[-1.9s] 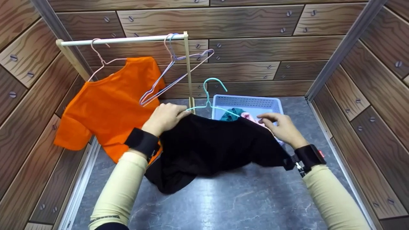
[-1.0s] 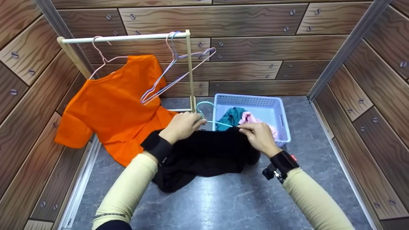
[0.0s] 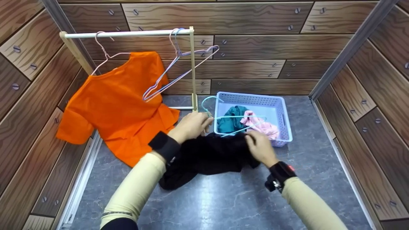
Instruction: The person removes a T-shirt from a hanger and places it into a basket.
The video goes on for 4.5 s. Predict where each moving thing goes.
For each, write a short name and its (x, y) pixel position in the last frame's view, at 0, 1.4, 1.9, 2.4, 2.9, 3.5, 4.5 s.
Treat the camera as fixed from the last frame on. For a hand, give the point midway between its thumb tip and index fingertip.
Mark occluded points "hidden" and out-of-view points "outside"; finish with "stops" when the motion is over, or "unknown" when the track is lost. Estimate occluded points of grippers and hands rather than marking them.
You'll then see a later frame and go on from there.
black T-shirt: (208, 157) (193, 164) (197, 164) (197, 164) (197, 164) (197, 164) (224, 169)
teal hanger: (214, 123) (190, 108) (161, 95) (175, 70) (182, 68) stops
left hand: (218, 125) (198, 109) (170, 92) (177, 62) (183, 62) (159, 81) (162, 140)
right hand: (250, 137) (217, 160) (231, 164) (240, 166) (240, 167) (232, 168) (245, 158)

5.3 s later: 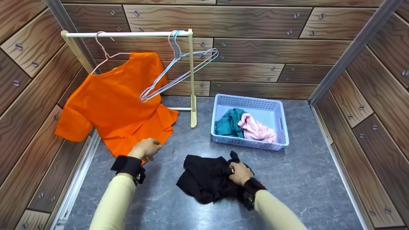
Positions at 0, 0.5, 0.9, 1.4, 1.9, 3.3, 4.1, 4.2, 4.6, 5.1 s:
black T-shirt: (212, 178) (231, 172) (252, 130) (264, 104) (260, 111) (267, 114) stops
orange T-shirt: (116, 105) (116, 105) (116, 105) (116, 105) (116, 105) (116, 105) (116, 105) (116, 105) (125, 104) (134, 105)
left hand: (169, 147) (173, 144) (169, 144) (166, 145) (162, 146) (169, 142) (128, 100) (118, 94) (101, 87) (111, 86)
right hand: (236, 174) (245, 151) (268, 114) (285, 96) (269, 114) (265, 133) (245, 156) (245, 158) (243, 166) (239, 171)

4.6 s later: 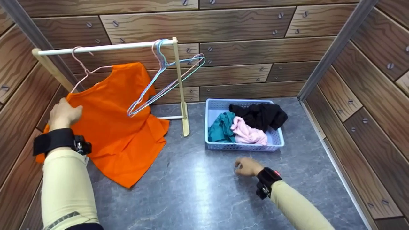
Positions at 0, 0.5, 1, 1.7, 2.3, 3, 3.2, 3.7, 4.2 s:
orange T-shirt: (112, 121) (122, 122) (117, 118) (117, 135) (123, 152) (163, 152) (176, 150) (193, 152) (191, 156)
pink hanger: (91, 75) (99, 76) (95, 68) (96, 99) (118, 136) (172, 128) (185, 122) (207, 120) (199, 124)
left hand: (83, 105) (95, 103) (88, 96) (89, 124) (102, 148) (155, 132) (168, 126) (191, 127) (201, 126)
right hand: (241, 172) (238, 177) (238, 178) (236, 181) (234, 182) (228, 143) (239, 136) (248, 133) (238, 136)

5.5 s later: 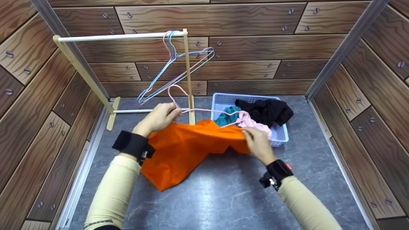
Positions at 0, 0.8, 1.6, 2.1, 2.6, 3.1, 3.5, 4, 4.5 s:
orange T-shirt: (189, 146) (188, 157) (186, 165) stops
pink hanger: (185, 114) (201, 123) (177, 116) (125, 122) (113, 105) (120, 85) (152, 60) (161, 69) (164, 72)
left hand: (187, 117) (207, 117) (184, 111) (139, 117) (122, 98) (125, 82) (154, 56) (162, 64) (139, 76)
right hand: (245, 134) (197, 159) (213, 166) (223, 164) (228, 166) (228, 167) (231, 167) (232, 170) (223, 167)

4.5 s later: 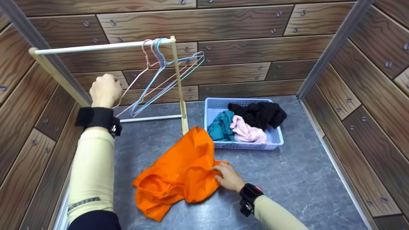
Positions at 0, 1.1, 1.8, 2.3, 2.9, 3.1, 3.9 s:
orange T-shirt: (179, 174) (190, 178) (191, 185) (221, 152) (235, 100) (231, 115) (229, 120)
left hand: (127, 86) (151, 159) (158, 157) (160, 154) (158, 156) (156, 159) (158, 162)
right hand: (219, 174) (214, 171) (217, 172) (233, 129) (253, 87) (244, 104) (236, 131)

